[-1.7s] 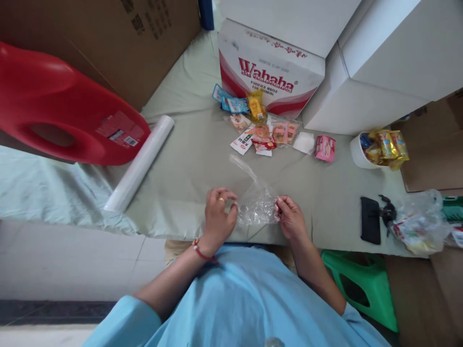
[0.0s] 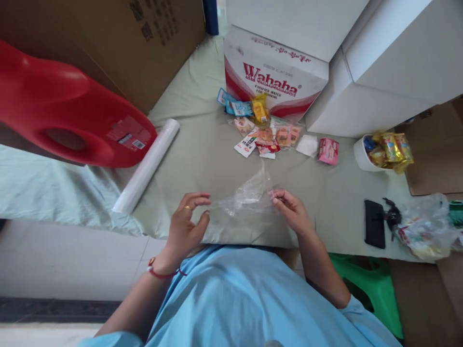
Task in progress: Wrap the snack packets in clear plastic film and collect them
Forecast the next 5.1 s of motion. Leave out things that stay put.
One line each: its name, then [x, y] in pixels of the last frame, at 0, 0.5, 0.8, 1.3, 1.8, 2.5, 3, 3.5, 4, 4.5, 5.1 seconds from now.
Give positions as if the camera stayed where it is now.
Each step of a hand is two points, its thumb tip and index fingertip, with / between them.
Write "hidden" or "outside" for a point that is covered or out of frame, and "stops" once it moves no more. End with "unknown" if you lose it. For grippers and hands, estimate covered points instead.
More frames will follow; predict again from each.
clear plastic film sheet: [248, 198] [257, 213] [255, 211] [256, 207] [258, 202] [261, 197] [261, 201] stops
pink snack packet in clear wrapper: [284, 136] [284, 136] [284, 136] [284, 136] [284, 136] [284, 136] [284, 136] [284, 136] [284, 136] [279, 133] [284, 156]
left hand: [211, 211]/[211, 204] [253, 184]/[247, 195] [228, 179]/[225, 190] [227, 185]/[228, 194] [215, 182]/[213, 179] [244, 187]/[245, 168] unknown
right hand: [273, 200]/[272, 201] [281, 199]/[279, 201] [292, 201]/[290, 202] [278, 181]/[278, 187] [300, 171]/[298, 174] [288, 189]/[287, 174] [281, 155]/[278, 145] unknown

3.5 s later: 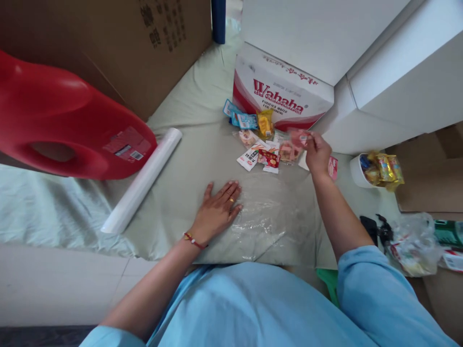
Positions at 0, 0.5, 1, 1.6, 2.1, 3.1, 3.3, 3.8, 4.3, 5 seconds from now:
clear plastic film sheet: [269, 218] [269, 218] [269, 218] [269, 218] [269, 218] [269, 218] [269, 218] [266, 222] [271, 218] [264, 207]
pink snack packet in clear wrapper: [287, 151] [287, 151] [283, 148] [291, 174] [267, 213] [267, 207] [265, 209] [274, 211] [274, 211] [268, 214]
left hand: [240, 206]/[244, 189] [240, 206]/[244, 189] [240, 206]/[244, 189] [241, 209]/[246, 192] [238, 205]/[241, 187] [240, 226]/[241, 186] [238, 225]/[239, 185] [242, 250]/[257, 234] [235, 233]/[240, 236] [211, 194]/[208, 188]

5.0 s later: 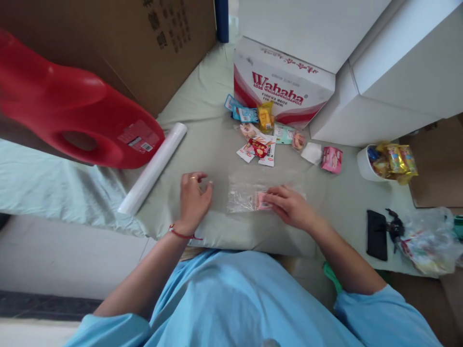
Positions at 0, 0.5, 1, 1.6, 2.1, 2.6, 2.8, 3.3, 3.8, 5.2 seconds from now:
clear plastic film sheet: [262, 196] [266, 197] [267, 190] [271, 201] [273, 204] [280, 201] [281, 200] [279, 202] [258, 199] hidden
left hand: [211, 182]/[209, 177] [258, 205]/[269, 195] [259, 207]/[269, 198] [253, 209]/[266, 202] [238, 183]/[238, 181] [259, 202]/[262, 204] [272, 211]/[276, 202] [267, 215]/[273, 203] [260, 222]/[266, 216] [247, 212]/[246, 214]
right hand: [276, 201]/[266, 198] [273, 189]/[265, 187] [269, 176]/[268, 176] [271, 208]/[264, 206] [270, 211]/[258, 211] [268, 213]/[257, 213] [274, 222]/[266, 217] [298, 199]/[300, 199] [259, 197]/[257, 200] unknown

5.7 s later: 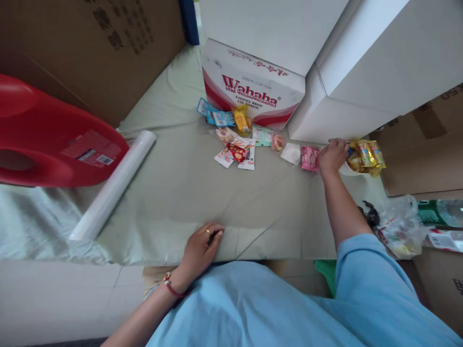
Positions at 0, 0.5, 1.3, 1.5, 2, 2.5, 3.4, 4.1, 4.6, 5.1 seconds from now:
clear plastic film sheet: [291, 153] [284, 157] [246, 221] [244, 224] [244, 214] [242, 226] [244, 219] [234, 218] [239, 213] [242, 210]
left hand: [221, 232]/[224, 232] [221, 230]/[223, 231] [245, 211]/[241, 218] [245, 218]/[246, 215] [213, 200]/[214, 206] [213, 200]/[219, 206] [241, 211]/[238, 216] [210, 200]/[205, 192] [249, 213]/[250, 212] [253, 212]/[253, 215]
right hand: [327, 144]/[325, 141] [295, 160]/[291, 158] [271, 215]/[270, 209] [249, 214]/[247, 214] [277, 222]/[273, 223] [284, 213]/[278, 211] [242, 213]/[239, 210] [254, 205]/[258, 205] [255, 206]/[253, 205] [255, 204]/[257, 205]

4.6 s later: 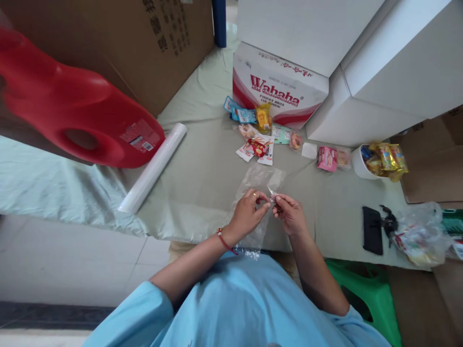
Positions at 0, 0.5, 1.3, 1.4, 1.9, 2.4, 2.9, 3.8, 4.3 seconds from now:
clear plastic film sheet: [259, 202] [260, 200] [262, 201] [260, 203] [251, 210] [261, 207] [256, 209] stops
left hand: [268, 204]/[268, 203] [271, 203]/[270, 206] [249, 189]/[246, 192] [236, 184]/[231, 187] [201, 181]/[204, 178] [241, 191]/[244, 181] [245, 209]/[247, 192] [246, 191]/[254, 181] [245, 196]/[248, 179]
right hand: [275, 197]/[272, 197] [274, 195]/[275, 197] [288, 193]/[287, 197] [292, 193]/[291, 196] [294, 184]/[295, 188] [303, 177]/[303, 178] [277, 174]/[277, 161] [286, 169]/[281, 167] [286, 138]/[285, 140]

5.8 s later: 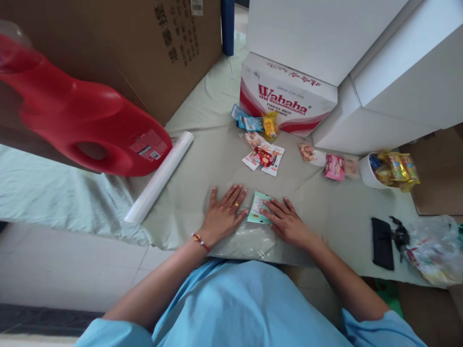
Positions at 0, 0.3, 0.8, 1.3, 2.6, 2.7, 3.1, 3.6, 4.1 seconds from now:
peach snack packet in clear wrapper: [255, 140] [255, 140] [254, 140] [261, 139] [260, 209] [260, 210] [261, 211] [267, 210] [267, 210]
left hand: [245, 210]/[248, 191] [245, 210]/[247, 191] [245, 210]/[247, 190] [246, 210]/[247, 191] [246, 210]/[247, 190] [246, 210]/[247, 190] [246, 210]/[247, 189] [231, 224]/[249, 213] [229, 220]/[229, 223]
right hand: [270, 224]/[258, 212] [267, 226]/[260, 209] [260, 149]/[260, 144] [258, 141]/[259, 138] [260, 219]/[256, 200] [259, 220]/[255, 201] [265, 218]/[254, 203] [280, 264]/[279, 236] [299, 226]/[295, 228]

